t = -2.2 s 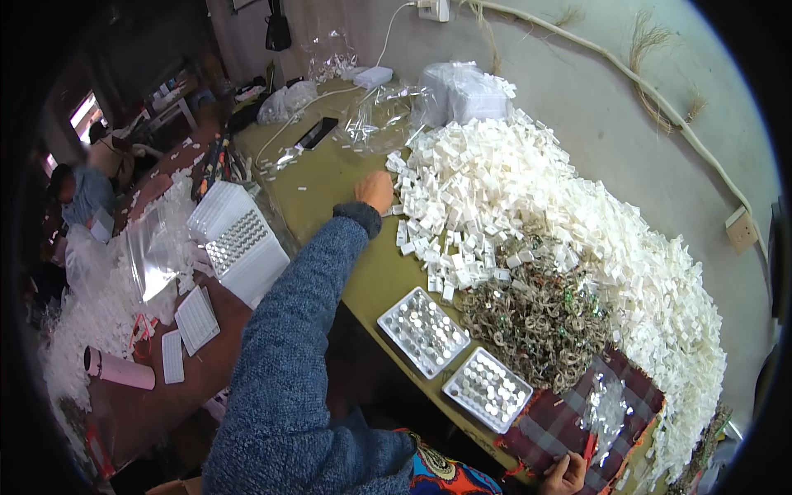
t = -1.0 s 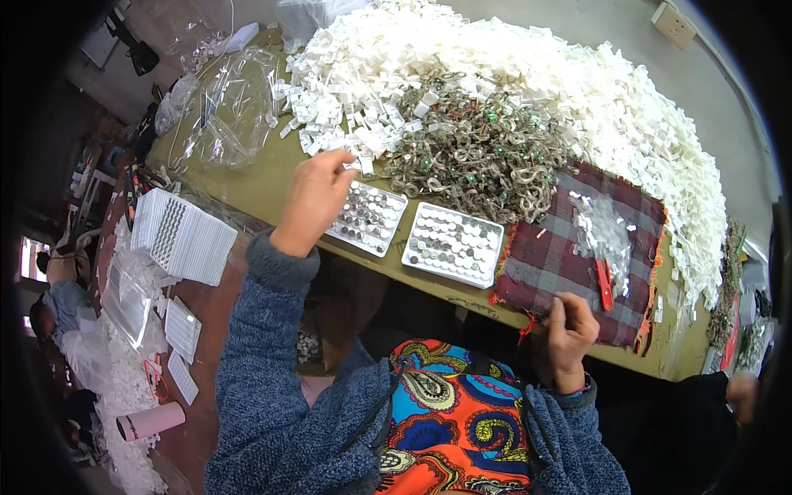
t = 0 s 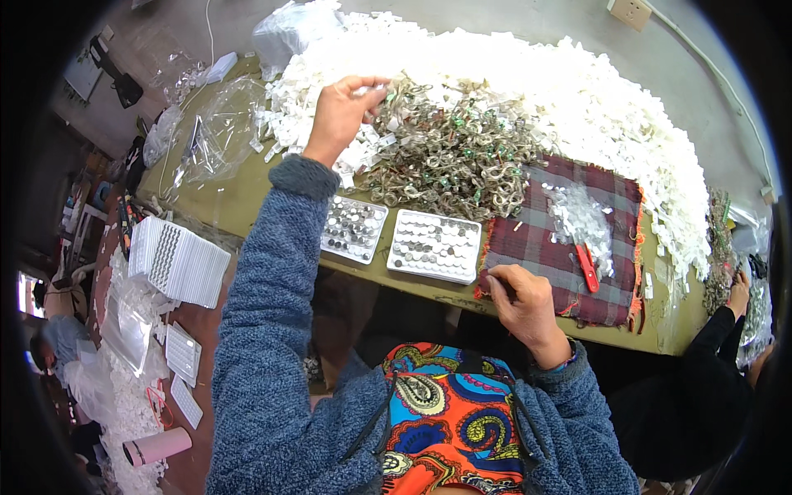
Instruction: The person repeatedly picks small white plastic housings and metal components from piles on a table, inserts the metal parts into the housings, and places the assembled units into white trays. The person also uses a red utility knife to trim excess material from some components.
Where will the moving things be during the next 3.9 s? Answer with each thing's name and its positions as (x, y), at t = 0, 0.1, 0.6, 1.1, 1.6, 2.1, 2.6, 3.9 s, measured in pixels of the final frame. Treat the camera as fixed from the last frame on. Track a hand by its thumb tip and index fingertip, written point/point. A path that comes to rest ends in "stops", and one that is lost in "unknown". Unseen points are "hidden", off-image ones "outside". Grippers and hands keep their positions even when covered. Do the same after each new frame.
white tray of button cells: (351, 229) (351, 229) (351, 229) (351, 229) (340, 227) (339, 242) (334, 256) (468, 290)
left hand: (384, 99)/(390, 90) (395, 101)/(401, 95) (362, 113)/(364, 104) (291, 192)/(290, 191) (309, 254)/(312, 263) (325, 260)/(335, 261) (315, 268)/(323, 255) (434, 285)/(445, 271)
right hand: (491, 280)/(494, 275) (490, 280)/(493, 275) (476, 293)/(479, 288) (445, 290)/(440, 283) (368, 202)/(353, 196) (357, 214)/(340, 210) (345, 224)/(335, 222) (497, 261)/(490, 253)

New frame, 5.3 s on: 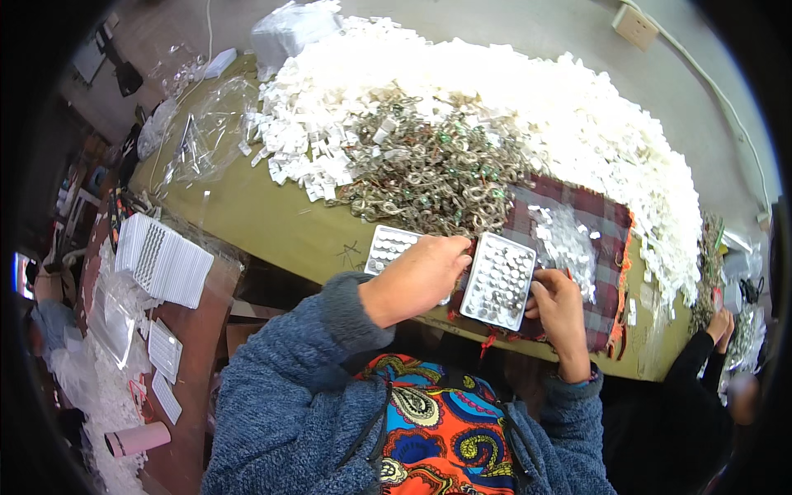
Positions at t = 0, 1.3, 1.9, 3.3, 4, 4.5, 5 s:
small white plastic housing: hidden hidden hidden hidden hidden (269, 228) (324, 273)
left hand: (467, 258)/(467, 248) (406, 180)/(400, 170) (355, 185)/(344, 165) (274, 78)/(275, 75) (316, 113)/(305, 97) (275, 234)/(263, 230) (313, 278)/(327, 269)
right hand: (534, 285)/(532, 278) (439, 211)/(423, 193) (449, 183)/(440, 178) (376, 170)/(373, 164) (421, 160)/(410, 163) (390, 215)/(389, 216) (394, 335)/(397, 326)

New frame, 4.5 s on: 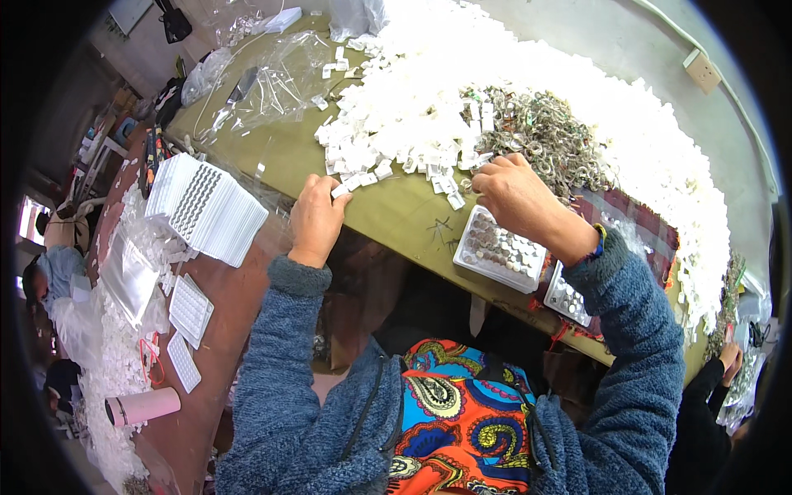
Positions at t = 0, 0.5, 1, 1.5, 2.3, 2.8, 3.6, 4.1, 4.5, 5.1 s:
small white plastic housing: (342, 189) (411, 246) (445, 235) (493, 172) (519, 280) (526, 287) (537, 335) (550, 333) (519, 304) (451, 311)
small coiled wire component: hidden hidden hidden (544, 154) (528, 281) (545, 287) (577, 351) (568, 339) hidden hidden
left hand: (348, 197)/(334, 191) (400, 250)/(414, 242) (436, 242)/(450, 236) (490, 183)/(499, 171) (517, 298)/(520, 277) (526, 299)/(530, 282) (526, 346)/(538, 330) (538, 339)/(548, 326) (516, 324)/(518, 299) (447, 328)/(450, 310)
right hand: (486, 198)/(485, 198) (478, 319)/(483, 310) (512, 208)/(517, 201) (545, 143)/(550, 149) (526, 279)/(535, 273) (547, 292)/(555, 286) (588, 336)/(591, 331) (583, 317)/(588, 313) (525, 316)/(519, 300) (477, 300)/(467, 295)

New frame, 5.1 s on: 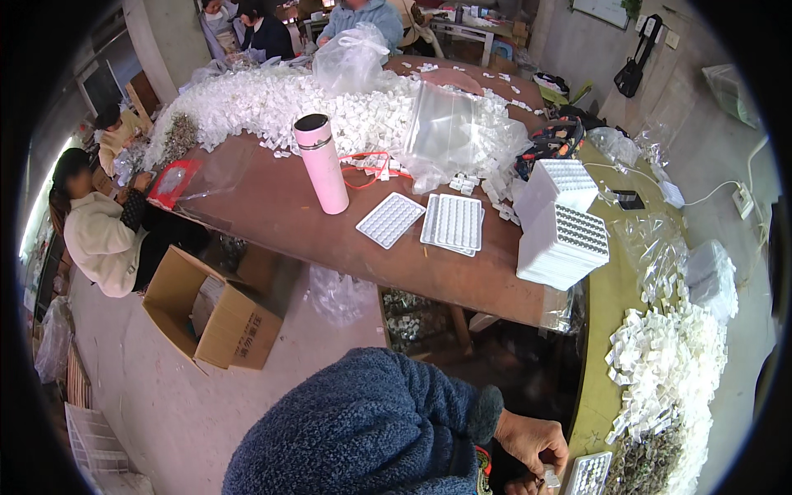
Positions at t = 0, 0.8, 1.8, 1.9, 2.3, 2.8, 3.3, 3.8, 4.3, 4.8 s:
small white plastic housing: (551, 476) outside outside outside outside outside outside outside outside outside
left hand: (536, 479)/(550, 475) outside outside outside outside outside outside outside outside outside
right hand: (542, 482)/(535, 472) outside outside outside outside outside outside outside outside outside

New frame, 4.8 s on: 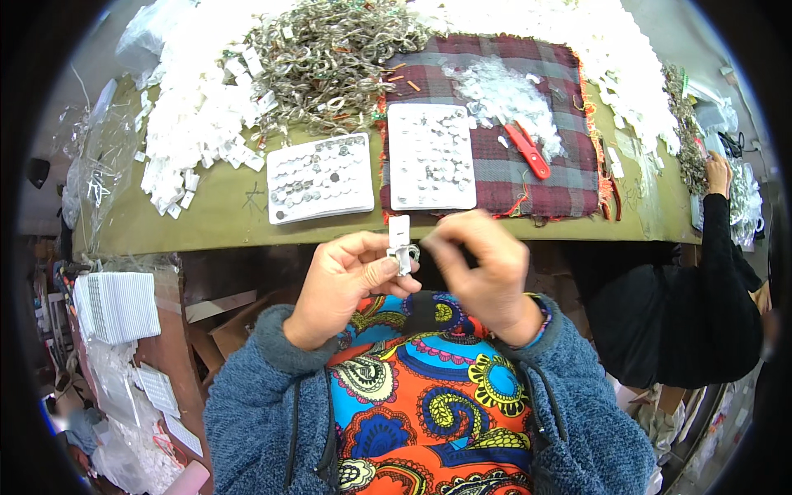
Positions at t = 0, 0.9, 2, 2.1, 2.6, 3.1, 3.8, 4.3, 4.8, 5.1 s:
small white plastic housing: (400, 243) (441, 236) (403, 232) (405, 230) (413, 232) (399, 228) (407, 229) (364, 225) (404, 257) (394, 261)
small coiled wire component: (410, 256) (455, 240) (410, 253) (410, 252) (418, 249) (426, 247) hidden hidden (409, 297) (415, 283)
left hand: (392, 262)/(405, 246) (435, 246)/(450, 237) (392, 246)/(411, 230) (394, 246)/(412, 229) (406, 249)/(421, 234) (395, 239)/(407, 225) (393, 244)/(410, 227) (366, 244)/(380, 229) (397, 263)/(411, 260) (374, 249)/(398, 252)
right hand: (436, 240)/(440, 235) (470, 197)/(462, 175) (414, 246)/(407, 224) (416, 243)/(415, 225) (425, 255)/(416, 240) (432, 206)/(418, 186) (416, 235)/(412, 226) (400, 271)/(381, 236) (404, 261)/(409, 252) (403, 283)/(398, 257)

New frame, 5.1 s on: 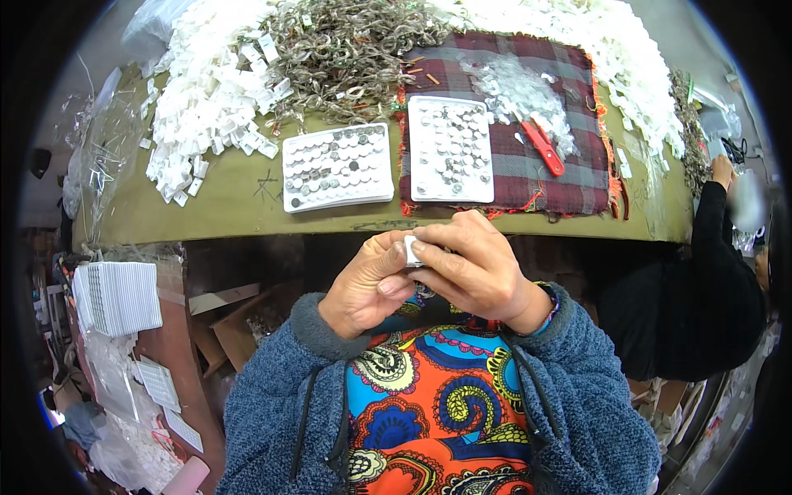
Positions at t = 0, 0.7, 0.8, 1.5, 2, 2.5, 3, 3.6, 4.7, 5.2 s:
red thread snips: (542, 146) (542, 146) (537, 148) (567, 145) (612, 160) (612, 160) (612, 160) (612, 160) hidden hidden
small white plastic housing: (413, 251) (424, 254) (427, 253) (420, 257) (431, 257) (439, 255) (408, 260) (405, 254) hidden hidden
small coiled wire component: (432, 274) (445, 242) (446, 242) (442, 247) (452, 248) (454, 244) hidden hidden hidden hidden
left hand: (394, 238)/(417, 243) (416, 246)/(424, 235) (420, 247)/(426, 238) (415, 251)/(419, 243) (426, 251)/(432, 245) (423, 249)/(441, 238) (395, 258)/(411, 245) (398, 252)/(409, 242) (244, 196)/(258, 188) (233, 203)/(252, 187)
right hand: (421, 274)/(420, 247) (548, 170)/(562, 165) (535, 168)/(551, 160) (574, 165)/(583, 165) (539, 170)/(543, 163) (514, 163)/(517, 162) (434, 270)/(403, 238) (424, 248)/(420, 249) (271, 201)/(264, 195) (298, 131)/(297, 132)

